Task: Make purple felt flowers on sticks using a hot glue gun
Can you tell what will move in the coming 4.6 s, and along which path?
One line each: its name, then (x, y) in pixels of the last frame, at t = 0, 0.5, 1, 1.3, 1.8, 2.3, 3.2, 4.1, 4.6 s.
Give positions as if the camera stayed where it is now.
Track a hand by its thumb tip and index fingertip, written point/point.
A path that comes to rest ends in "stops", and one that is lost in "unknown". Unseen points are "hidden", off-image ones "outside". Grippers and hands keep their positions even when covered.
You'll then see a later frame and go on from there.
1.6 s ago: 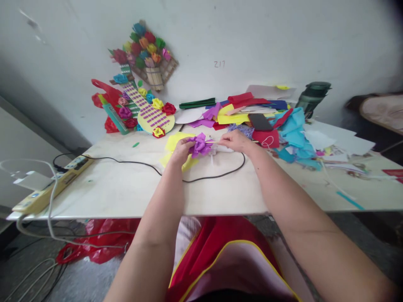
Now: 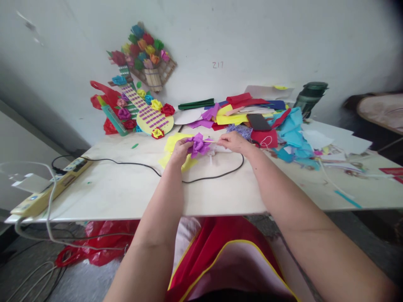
purple paper flower: (199, 145) (200, 146) (199, 146) (197, 144) (198, 141) (202, 143) (208, 151) (207, 152) (206, 154)
thin wooden stick: (214, 142) (214, 141) (214, 141) (214, 141) (217, 134) (215, 139) (212, 136) stops
left hand: (195, 144)/(195, 143) (196, 144)/(195, 144) (195, 144)/(194, 144) (192, 142)/(191, 141) (193, 140)/(190, 139) (198, 143)/(196, 141) (202, 144)/(202, 139) (201, 141)/(203, 141) (204, 144)/(202, 145)
right hand: (217, 142)/(223, 147) (215, 143)/(222, 148) (214, 143)/(219, 148) (214, 143)/(222, 148) (209, 139)/(216, 143) (214, 142)/(213, 143) (211, 140)/(209, 141) (209, 140)/(208, 140) (208, 142)/(204, 136)

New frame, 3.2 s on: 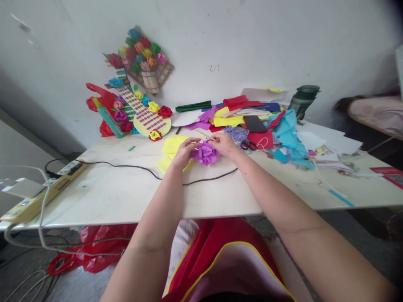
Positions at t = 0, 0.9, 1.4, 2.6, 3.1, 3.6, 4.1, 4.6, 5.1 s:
thin wooden stick: (209, 138) (208, 137) (209, 137) (223, 133) (218, 134) (209, 141) (217, 133) (213, 134) (212, 137)
left hand: (199, 146)/(200, 141) (198, 143)/(200, 143) (202, 146)/(200, 147) (195, 143)/(192, 146) (193, 141)/(192, 144) (202, 147)/(200, 149) (196, 144)/(196, 140) (199, 143)/(195, 145) (197, 143)/(194, 142)
right hand: (208, 142)/(207, 143) (207, 141)/(206, 142) (206, 144)/(201, 138) (216, 132)/(216, 137) (210, 139)/(210, 140) (205, 146)/(212, 148) (211, 135)/(214, 139) (208, 137)/(211, 141) (210, 141)/(212, 144)

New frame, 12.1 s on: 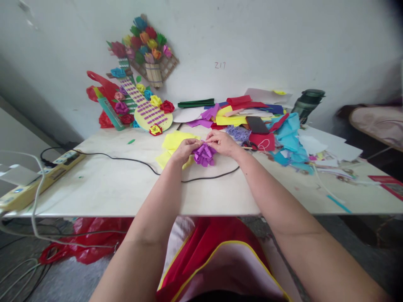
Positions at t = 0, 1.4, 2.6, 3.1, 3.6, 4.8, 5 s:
purple paper flower: (204, 154) (205, 151) (203, 149) (202, 148) (205, 149) (197, 141) (197, 142)
thin wooden stick: (213, 142) (219, 143) (220, 140) (222, 140) (223, 141) (211, 130) (211, 131)
left hand: (205, 144)/(202, 147) (205, 142)/(201, 146) (200, 142)/(199, 144) (200, 143)/(200, 138) (200, 143)/(199, 142) (190, 131)/(187, 143) (190, 131)/(186, 143)
right hand: (206, 144)/(204, 146) (208, 143)/(203, 144) (208, 140)/(203, 142) (208, 140)/(204, 142) (209, 141)/(204, 143) (222, 154)/(213, 142) (220, 150)/(216, 144)

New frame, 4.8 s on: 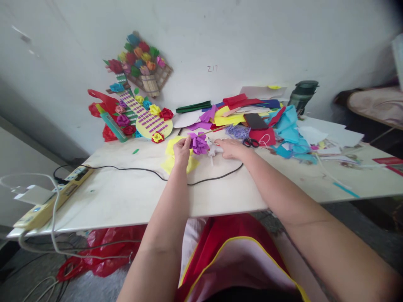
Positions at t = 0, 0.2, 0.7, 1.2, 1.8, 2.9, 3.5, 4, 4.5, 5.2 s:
white hot glue gun: (217, 149) (216, 147) (234, 131) (232, 131) (228, 130) (226, 131) (225, 131) (224, 131) (228, 129) (226, 138)
left hand: (191, 135)/(189, 146) (191, 135)/(188, 147) (190, 135)/(190, 146) (194, 136)/(193, 147) (197, 135)/(198, 145) (196, 135)/(198, 143) (196, 134)/(198, 143) (196, 135)/(198, 142) (194, 135)/(196, 142) (189, 135)/(189, 140)
right hand: (224, 153)/(214, 143) (222, 150)/(217, 144) (232, 142)/(231, 138) unknown

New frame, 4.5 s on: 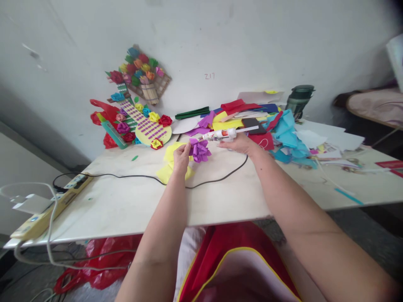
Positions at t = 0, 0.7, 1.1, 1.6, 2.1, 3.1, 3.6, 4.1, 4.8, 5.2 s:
purple paper flower: (200, 151) (193, 149) (191, 148) (194, 149) (199, 152) stops
thin wooden stick: (209, 134) (205, 134) (205, 131) (207, 137) (213, 143) (215, 148) stops
white hot glue gun: (224, 135) (222, 144) (217, 149) (213, 152) (216, 155) stops
left hand: (191, 141)/(194, 148) (186, 141)/(187, 146) (184, 140)/(185, 146) (188, 141)/(188, 146) (195, 145)/(194, 148) (200, 147)/(199, 152) (204, 157)/(201, 148) (203, 156)/(199, 149) stops
right hand: (217, 145)/(218, 141) (223, 154)/(226, 150) (220, 153)/(216, 146) (218, 156)/(213, 151) (211, 145)/(211, 141) (208, 150)/(203, 149) (208, 150)/(202, 150) (208, 149)/(202, 149) (212, 147)/(211, 146) (216, 147)/(216, 149)

